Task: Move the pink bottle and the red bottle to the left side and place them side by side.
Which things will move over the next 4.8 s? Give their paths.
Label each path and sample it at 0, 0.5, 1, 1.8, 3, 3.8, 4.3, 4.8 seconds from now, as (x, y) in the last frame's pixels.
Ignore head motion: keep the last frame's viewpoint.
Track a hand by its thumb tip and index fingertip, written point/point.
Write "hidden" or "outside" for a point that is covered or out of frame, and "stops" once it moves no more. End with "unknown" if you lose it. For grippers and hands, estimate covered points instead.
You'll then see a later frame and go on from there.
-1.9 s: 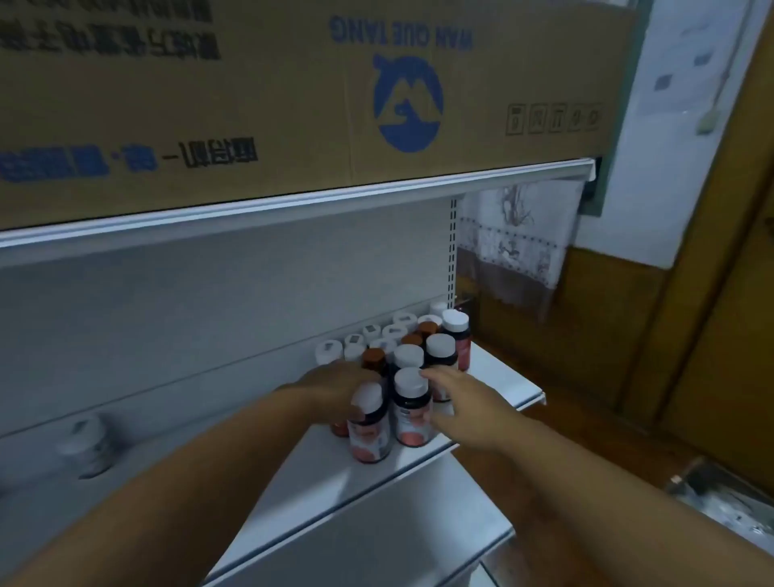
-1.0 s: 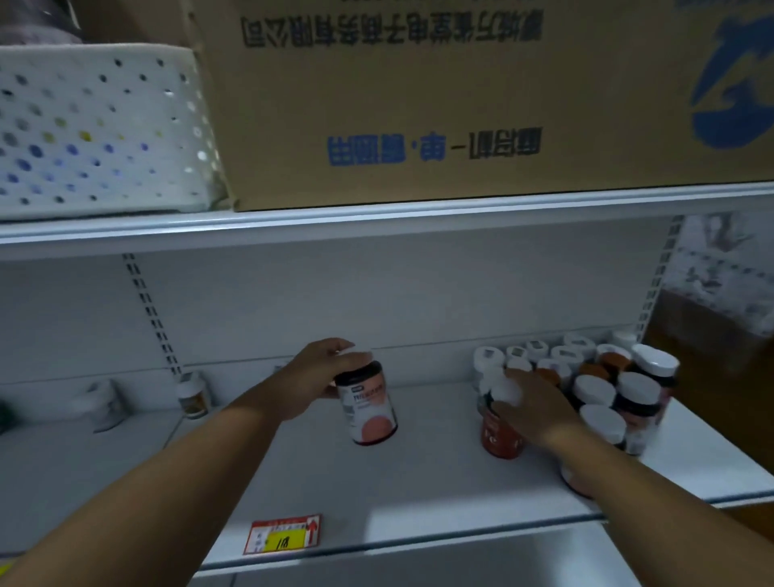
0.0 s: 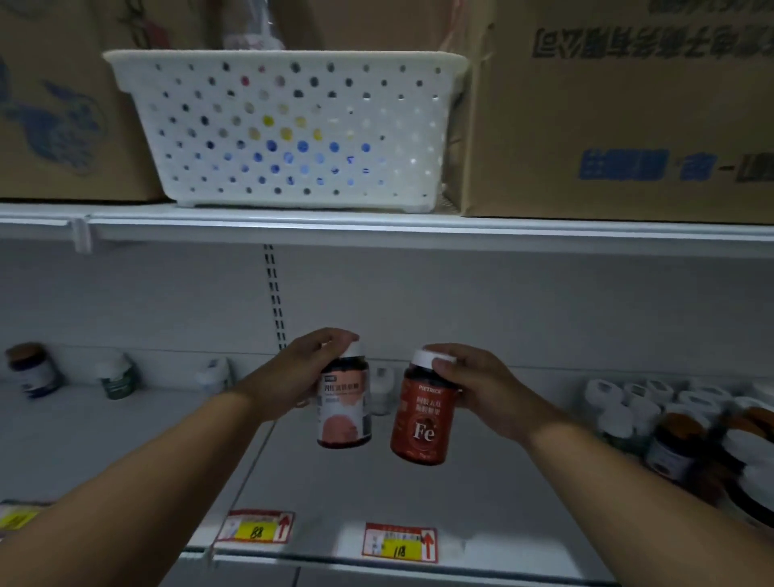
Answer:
pink-label bottle with white cap: (343, 397) (222, 418) outside outside outside outside outside outside
red Fe bottle with white cap: (424, 409) (310, 402) (62, 457) outside outside outside outside outside
left hand: (356, 329)/(363, 340) (240, 375)/(237, 354) outside outside outside outside outside outside
right hand: (425, 361)/(419, 351) (305, 369)/(298, 349) (29, 425)/(31, 395) outside outside outside outside outside

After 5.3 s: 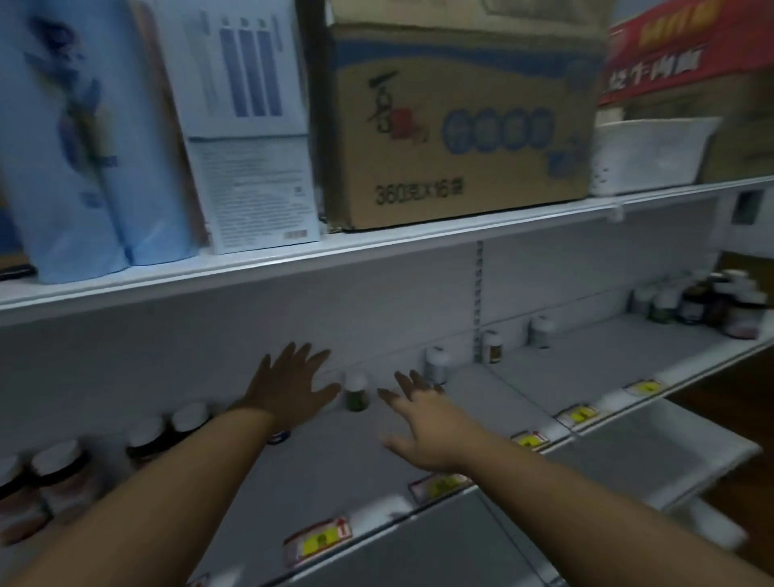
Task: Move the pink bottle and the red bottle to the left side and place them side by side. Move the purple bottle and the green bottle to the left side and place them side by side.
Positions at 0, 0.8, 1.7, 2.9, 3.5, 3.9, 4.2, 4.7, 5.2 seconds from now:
pink-label bottle with white cap: (746, 315) (746, 315) (746, 315) (698, 285) (677, 289) (686, 306) (702, 306) (689, 376) (654, 521)
red Fe bottle with white cap: hidden (713, 301) (713, 301) (721, 308) (712, 312) (715, 294) (692, 296) (669, 347) (605, 446)
left hand: (340, 380)/(329, 343) (748, 343)/(727, 318) (746, 295)/(729, 284) (697, 273)/(694, 260) (674, 267)/(654, 263) (677, 289)/(662, 280) (695, 286)/(668, 282) (671, 345)/(639, 334) (627, 478)/(579, 460)
right hand: (380, 431)/(376, 378) outside outside (732, 279)/(710, 272) (721, 293)/(706, 285) (729, 275)/(707, 274) (703, 271)/(687, 272) (674, 320)/(671, 319) (614, 413)/(580, 404)

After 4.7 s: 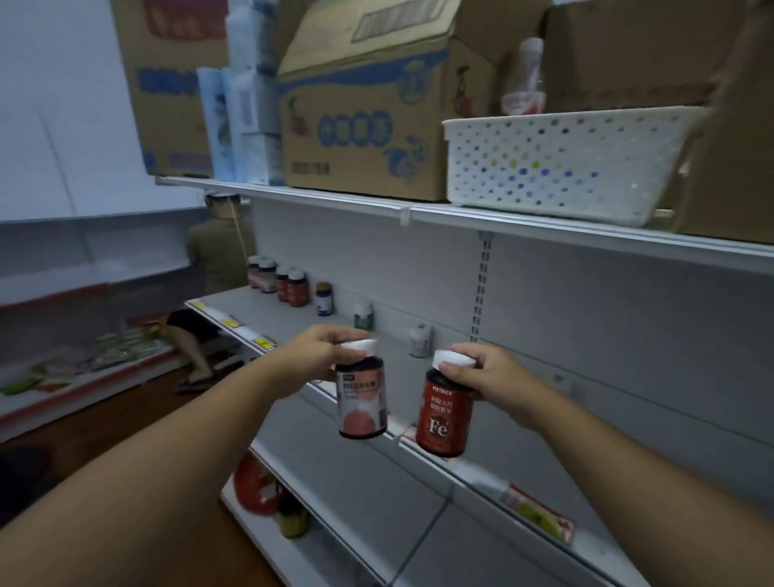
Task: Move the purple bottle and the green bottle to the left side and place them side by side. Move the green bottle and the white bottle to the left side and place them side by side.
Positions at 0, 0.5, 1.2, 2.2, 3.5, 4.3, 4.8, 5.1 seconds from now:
pink-label bottle with white cap: (360, 391) (210, 361) (180, 297) (208, 265) (226, 264) (220, 252) hidden hidden
red Fe bottle with white cap: (445, 405) (283, 367) (227, 300) (238, 281) (262, 285) (239, 281) hidden hidden
left hand: (362, 353)/(372, 338) (212, 330)/(225, 320) (180, 277)/(191, 271) (218, 260)/(227, 253) (241, 264)/(250, 259) (264, 265)/(287, 257) (293, 313)/(327, 304) (333, 370)/(382, 349)
right hand: (437, 367)/(437, 364) (267, 332)/(278, 324) (218, 274)/(221, 271) (236, 265)/(239, 258) (263, 279)/(270, 274) (240, 295)/(264, 276) (238, 358)/(280, 339) (248, 448)/(305, 432)

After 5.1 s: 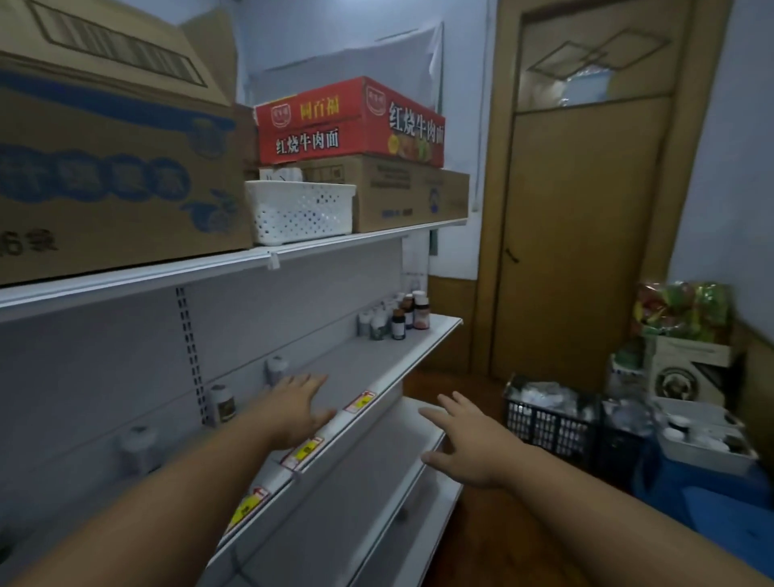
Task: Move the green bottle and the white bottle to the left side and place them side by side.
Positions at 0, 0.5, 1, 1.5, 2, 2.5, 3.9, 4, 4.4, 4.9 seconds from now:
purple bottle with orange cap: (398, 324) (398, 324) (398, 324) (398, 324) (400, 325) (363, 313) (363, 300) (366, 299) (372, 299) (351, 340)
green-label bottle with white cap: (377, 327) (377, 327) (377, 327) (377, 327) (380, 326) (382, 324) (376, 298) (376, 298) (378, 300) (362, 330)
left hand: (338, 403)/(326, 366) (408, 327)/(397, 310) (407, 324)/(397, 307) (403, 304)/(395, 305) (407, 312)/(394, 312) (362, 305)/(357, 298) (351, 287)/(356, 285) (356, 285)/(358, 285) (365, 288)/(360, 284) (343, 328)/(332, 320)
right hand: (419, 450)/(415, 397) (441, 373)/(438, 344) (468, 332)/(461, 314) (446, 321)/(438, 311) (431, 319)/(427, 321) (386, 308)/(376, 306) (373, 285)/(371, 283) (373, 285)/(369, 283) (373, 287)/(368, 285) (357, 319)/(354, 314)

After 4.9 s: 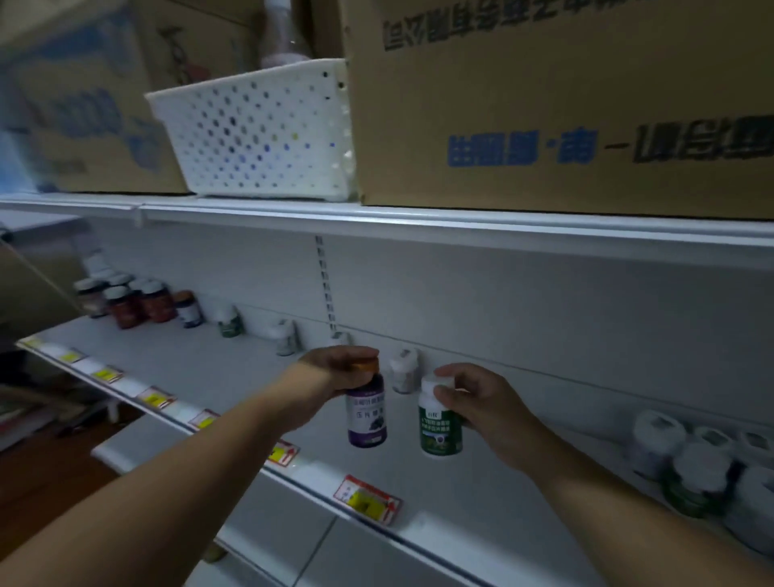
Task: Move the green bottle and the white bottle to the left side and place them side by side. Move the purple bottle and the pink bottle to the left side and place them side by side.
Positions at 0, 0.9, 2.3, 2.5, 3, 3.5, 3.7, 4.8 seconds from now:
purple bottle with orange cap: (365, 404) (105, 382) (179, 309) (192, 310) (197, 315) stops
green-label bottle with white cap: (440, 416) (159, 382) (235, 324) stops
left hand: (370, 376)/(378, 352) (90, 360)/(104, 341) (172, 296)/(188, 287) (184, 296)/(202, 286) (189, 300)/(200, 297) (161, 280)/(221, 265) (195, 308)/(243, 288) (590, 542)/(634, 499)
right hand: (435, 389)/(434, 376) (157, 364)/(153, 352) (234, 316)/(236, 313) (235, 318)/(242, 313) (232, 316)/(241, 310) (198, 312)/(218, 287) (202, 335)/(231, 305) outside

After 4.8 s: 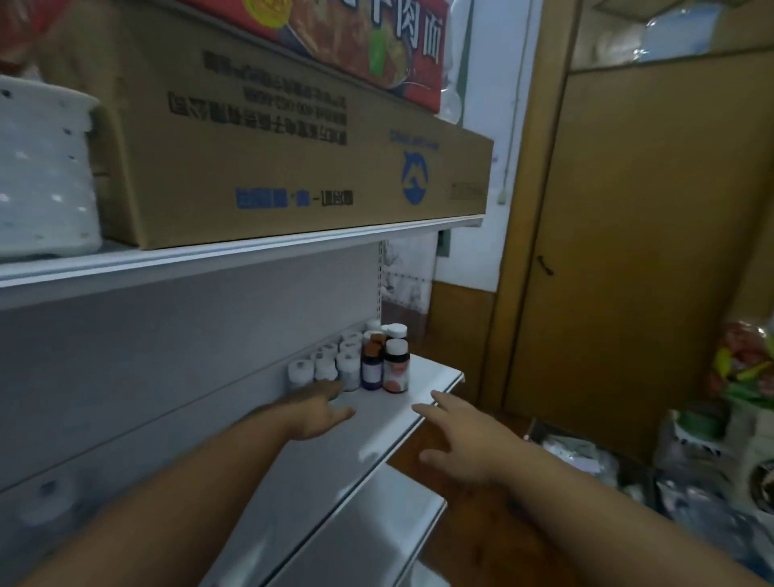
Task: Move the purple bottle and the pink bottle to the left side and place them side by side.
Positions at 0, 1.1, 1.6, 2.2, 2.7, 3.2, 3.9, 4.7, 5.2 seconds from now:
green-label bottle with white cap: (327, 376) (330, 380) (298, 392) (209, 438) outside outside hidden hidden hidden
white bottle with pale label: (348, 370) (355, 364) (344, 375) (268, 393) (162, 505) outside outside outside outside
left hand: (355, 408)/(344, 383) (330, 374)/(321, 358) (291, 381)/(289, 367) (205, 421)/(184, 407) outside outside unknown
right hand: (416, 449)/(408, 395) (362, 348)/(347, 341) (343, 368)/(328, 351) (275, 380)/(253, 371) (166, 483)/(146, 476) outside outside outside outside

